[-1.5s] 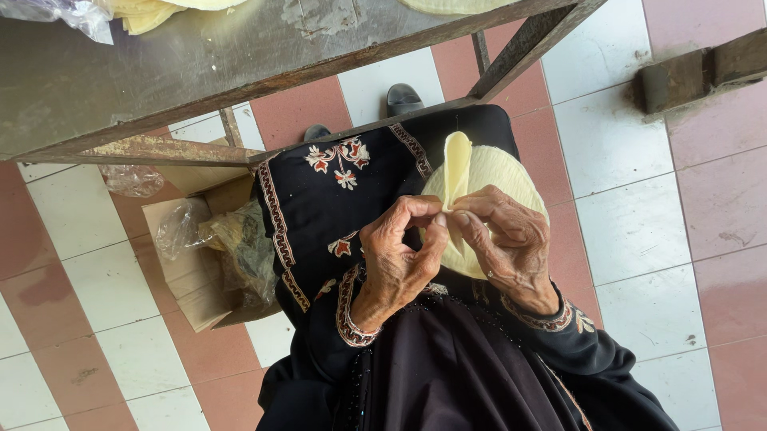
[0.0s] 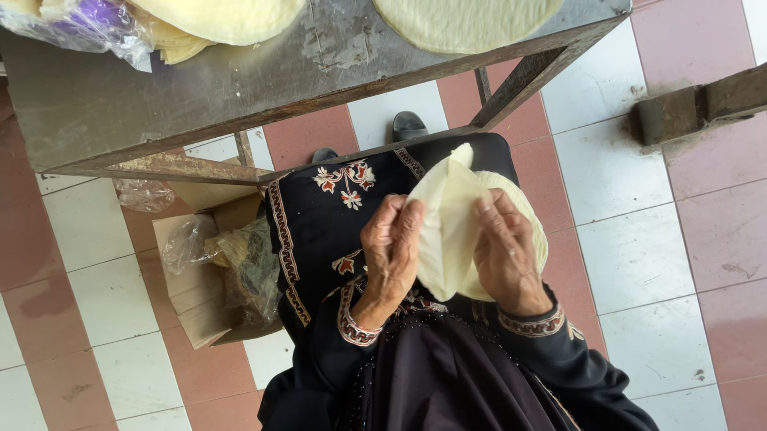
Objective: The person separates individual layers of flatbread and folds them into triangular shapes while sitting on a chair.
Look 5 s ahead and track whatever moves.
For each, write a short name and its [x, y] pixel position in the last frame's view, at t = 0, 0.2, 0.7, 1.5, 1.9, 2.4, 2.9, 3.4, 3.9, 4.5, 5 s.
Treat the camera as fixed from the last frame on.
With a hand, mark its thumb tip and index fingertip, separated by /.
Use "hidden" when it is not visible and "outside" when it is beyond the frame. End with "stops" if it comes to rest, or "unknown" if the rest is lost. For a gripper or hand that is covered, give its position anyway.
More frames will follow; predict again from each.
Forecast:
thin round pale flatbread sheet: [465, 221] [457, 216] [449, 218] [491, 228] [628, 208] [562, 106] outside outside outside outside hidden
thin round pale flatbread sheet: [431, 227] [423, 219] [413, 223] [366, 223] [268, 251] [291, 248] [302, 256] [326, 243] [357, 225] [577, 183] outside
left hand: [421, 206]/[428, 206] [397, 197]/[413, 201] [393, 198]/[407, 209] [293, 200]/[304, 204] [227, 223]/[239, 219] [258, 223]/[273, 228] [271, 233]/[287, 238] [306, 224]/[320, 227] [311, 219]/[327, 214] [379, 217]/[382, 201] [403, 241]/[405, 229]
right hand: [480, 203]/[467, 207] [484, 196]/[470, 191] [462, 204]/[446, 192] [568, 212]/[563, 214] [716, 181]/[673, 169] unknown

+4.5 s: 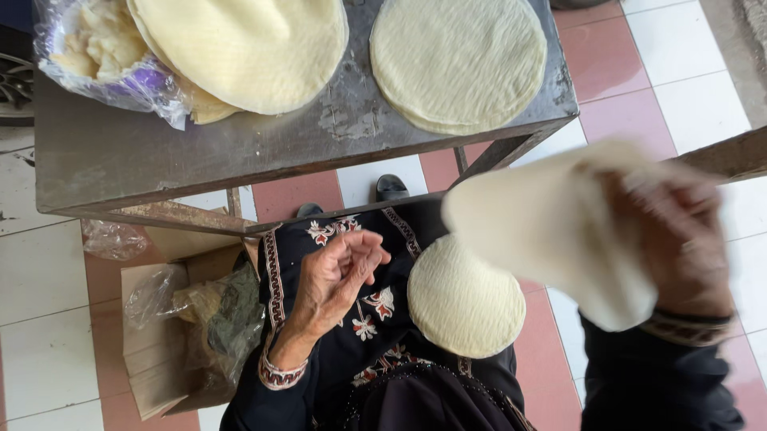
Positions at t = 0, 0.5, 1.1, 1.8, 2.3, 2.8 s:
thin round pale flatbread sheet: [551, 233] [466, 38] [460, 45] [460, 45] hidden hidden
round cream layered flatbread: [466, 299] [466, 299] [466, 299] [466, 299] [456, 274] [469, 273]
left hand: [378, 255]/[380, 241] [397, 279]/[398, 268] [388, 289]/[391, 280] [424, 285]/[410, 256] [417, 264]/[419, 249] [428, 289]/[427, 276]
right hand: [609, 197]/[598, 190] [448, 35]/[437, 35] [434, 107]/[428, 90] [484, 262]/[490, 234] [453, 287]/[460, 271] [432, 309]/[439, 296]

